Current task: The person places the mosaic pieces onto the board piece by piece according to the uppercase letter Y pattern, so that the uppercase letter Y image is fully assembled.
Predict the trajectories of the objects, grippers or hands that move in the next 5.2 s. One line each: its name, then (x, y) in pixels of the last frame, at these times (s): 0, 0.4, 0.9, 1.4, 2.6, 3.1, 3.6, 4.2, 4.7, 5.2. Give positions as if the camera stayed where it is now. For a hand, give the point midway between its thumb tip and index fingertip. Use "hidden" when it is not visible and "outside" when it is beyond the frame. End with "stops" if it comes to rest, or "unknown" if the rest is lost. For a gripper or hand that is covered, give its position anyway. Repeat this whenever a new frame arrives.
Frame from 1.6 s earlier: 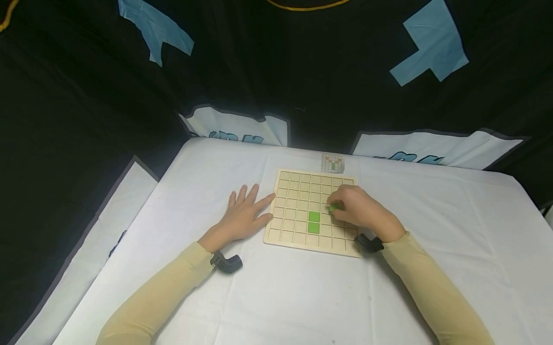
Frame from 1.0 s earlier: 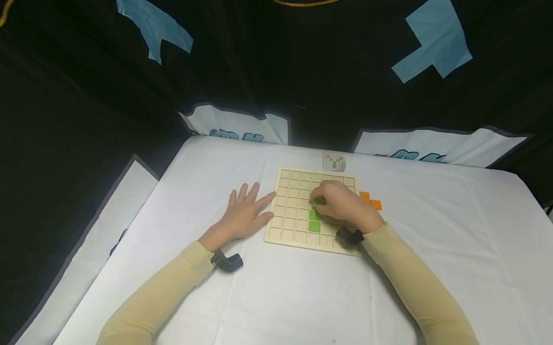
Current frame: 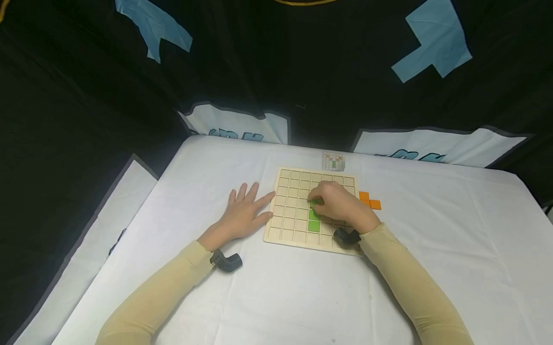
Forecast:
right hand: (305, 203) (305, 203) (305, 203) (304, 204) (305, 204) (308, 199) (342, 189) (363, 198) (363, 201) (362, 202)

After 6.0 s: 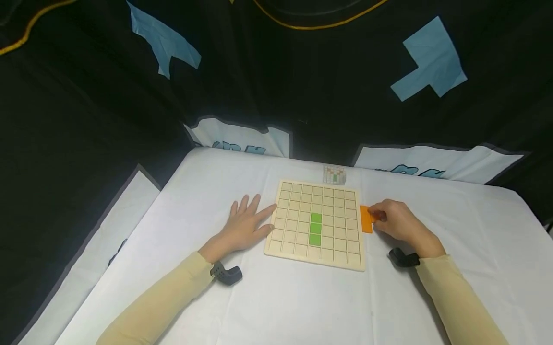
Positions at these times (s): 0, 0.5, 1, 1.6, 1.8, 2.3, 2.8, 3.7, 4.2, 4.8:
orange square mosaic tile: (374, 217) (374, 217) (375, 216) (369, 215) (360, 214) (339, 212) (322, 207) (306, 205) stops
right hand: (364, 217) (363, 217) (364, 217) (358, 213) (351, 212) (331, 212) (315, 208) (302, 209) stops

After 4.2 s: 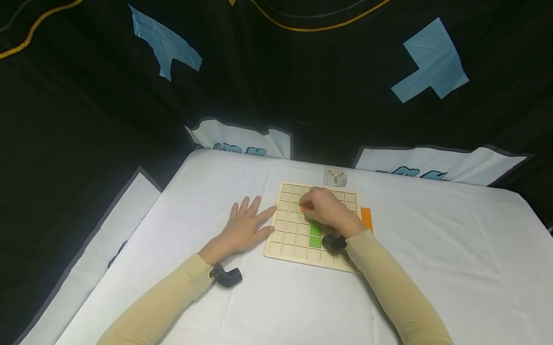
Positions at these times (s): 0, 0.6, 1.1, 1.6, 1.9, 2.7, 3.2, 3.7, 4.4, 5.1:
right hand: (303, 211) (303, 211) (300, 211) (300, 209) (309, 205) (349, 206) (358, 210) stops

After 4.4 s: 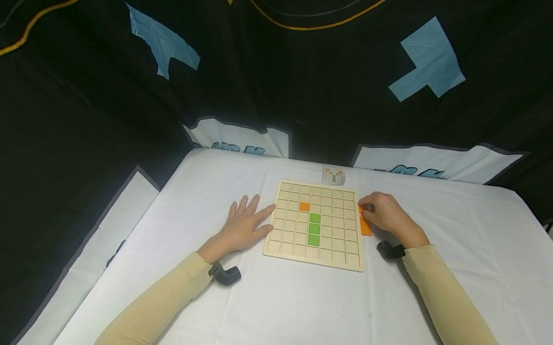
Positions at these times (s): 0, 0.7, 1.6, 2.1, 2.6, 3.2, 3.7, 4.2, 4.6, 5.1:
orange square mosaic tile: (364, 209) (364, 209) (356, 204) (343, 199) (325, 196) (301, 195) (295, 195) stops
right hand: (354, 208) (353, 209) (346, 204) (333, 201) (318, 201) (296, 198) (289, 198) stops

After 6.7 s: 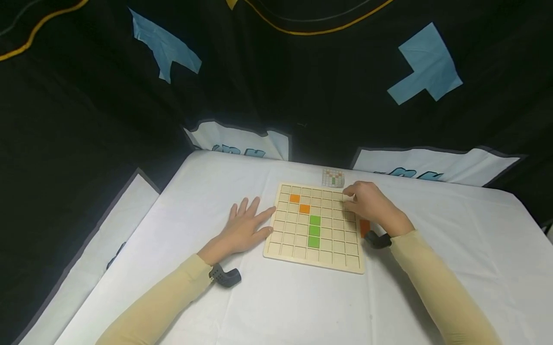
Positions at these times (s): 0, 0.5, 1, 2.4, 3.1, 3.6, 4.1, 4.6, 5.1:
orange square mosaic tile: (365, 224) (365, 224) (365, 224) (363, 224) (365, 224) (365, 221) (355, 215) (339, 211) (329, 211)
right hand: (337, 201) (355, 213) (359, 219) (355, 222) (355, 223) (355, 221) (347, 215) (330, 211) (321, 211)

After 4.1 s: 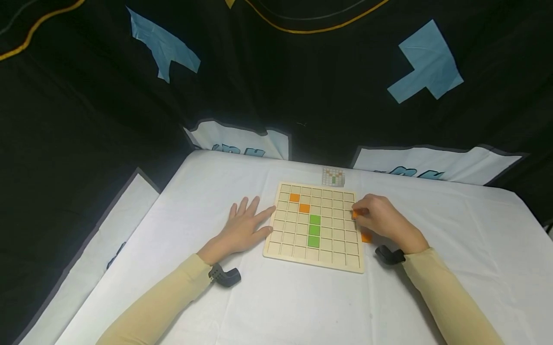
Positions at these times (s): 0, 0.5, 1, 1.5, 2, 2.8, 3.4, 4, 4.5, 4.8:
orange square mosaic tile: (355, 215) (340, 211) (329, 210) stops
right hand: (347, 214) (330, 210) (321, 210) (318, 211) (317, 213) (317, 211) (331, 209) (353, 218) (358, 228) (356, 233)

